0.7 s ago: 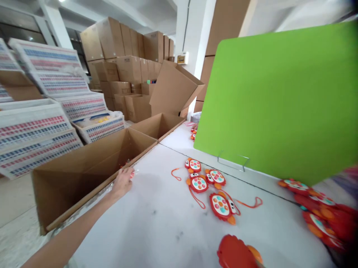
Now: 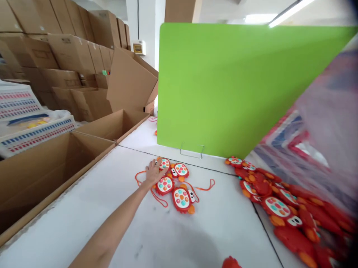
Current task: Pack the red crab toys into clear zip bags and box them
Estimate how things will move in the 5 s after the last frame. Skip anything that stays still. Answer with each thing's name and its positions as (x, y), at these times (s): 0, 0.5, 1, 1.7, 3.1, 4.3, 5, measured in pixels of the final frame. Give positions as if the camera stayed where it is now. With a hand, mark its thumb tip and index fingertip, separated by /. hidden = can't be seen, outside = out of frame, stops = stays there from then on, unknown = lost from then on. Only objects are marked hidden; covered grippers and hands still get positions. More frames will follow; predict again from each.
red crab toy: (163, 164) (183, 184) stops
left hand: (166, 168)/(161, 160) outside outside outside outside outside outside

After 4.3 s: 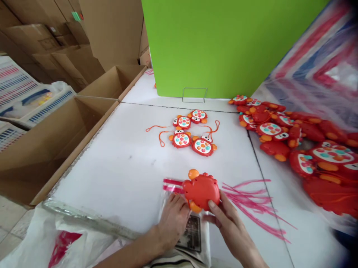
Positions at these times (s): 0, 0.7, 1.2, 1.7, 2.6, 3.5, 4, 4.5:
red crab toy: (201, 191) (200, 200) (195, 211) (186, 232) (191, 225) (179, 217) (59, 116) hidden
clear zip bag: (186, 222) (182, 224) (188, 221) (183, 230) (188, 226) (178, 220) (58, 116) hidden
left hand: (189, 207)/(193, 208) (173, 189)/(176, 189) (177, 188)/(176, 196) (180, 196)/(185, 203) (178, 195)/(178, 198) (161, 196)/(152, 199) (163, 195)/(166, 186) (185, 197)/(187, 197)
right hand: (211, 199)/(207, 187) (209, 207)/(209, 188) (201, 199)/(194, 191) (186, 195)/(181, 195) (267, 213)/(261, 208) (214, 198)/(206, 204) unknown

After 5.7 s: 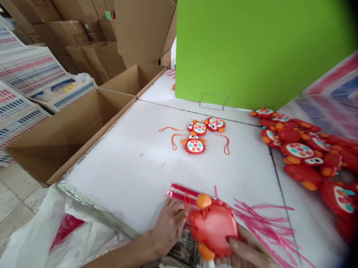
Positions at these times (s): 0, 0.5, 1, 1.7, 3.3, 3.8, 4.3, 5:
red crab toy: (215, 228) (198, 210) (196, 223) (186, 244) (191, 242) (191, 245) (190, 246) hidden
clear zip bag: (187, 232) (186, 236) (188, 235) (186, 241) (191, 239) (189, 241) (189, 243) hidden
left hand: (186, 216)/(190, 219) (175, 210)/(178, 215) (178, 197)/(177, 204) (185, 205)/(185, 214) (181, 204)/(179, 208) (181, 206)/(178, 208) (173, 211)/(168, 212) (188, 219)/(193, 212)
right hand: (225, 226)/(210, 208) (210, 222)/(209, 197) (208, 218)/(197, 204) unknown

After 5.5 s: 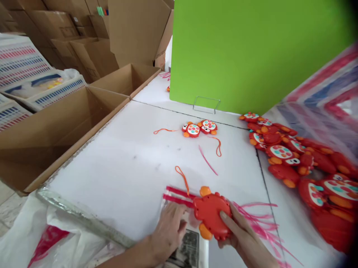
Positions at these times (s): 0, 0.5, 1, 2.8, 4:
red crab toy: (214, 214) (209, 211) (193, 215) (192, 244) (55, 125)
clear zip bag: (183, 232) (183, 236) (182, 241) (189, 239) (61, 124)
left hand: (181, 224)/(189, 211) (186, 224)/(190, 223) (168, 202)/(170, 196) (178, 208)/(176, 210) (125, 182)/(124, 169)
right hand: (221, 212)/(214, 200) (215, 222)/(210, 202) (206, 226)/(203, 201) (237, 231)/(234, 226) (250, 240)/(243, 233)

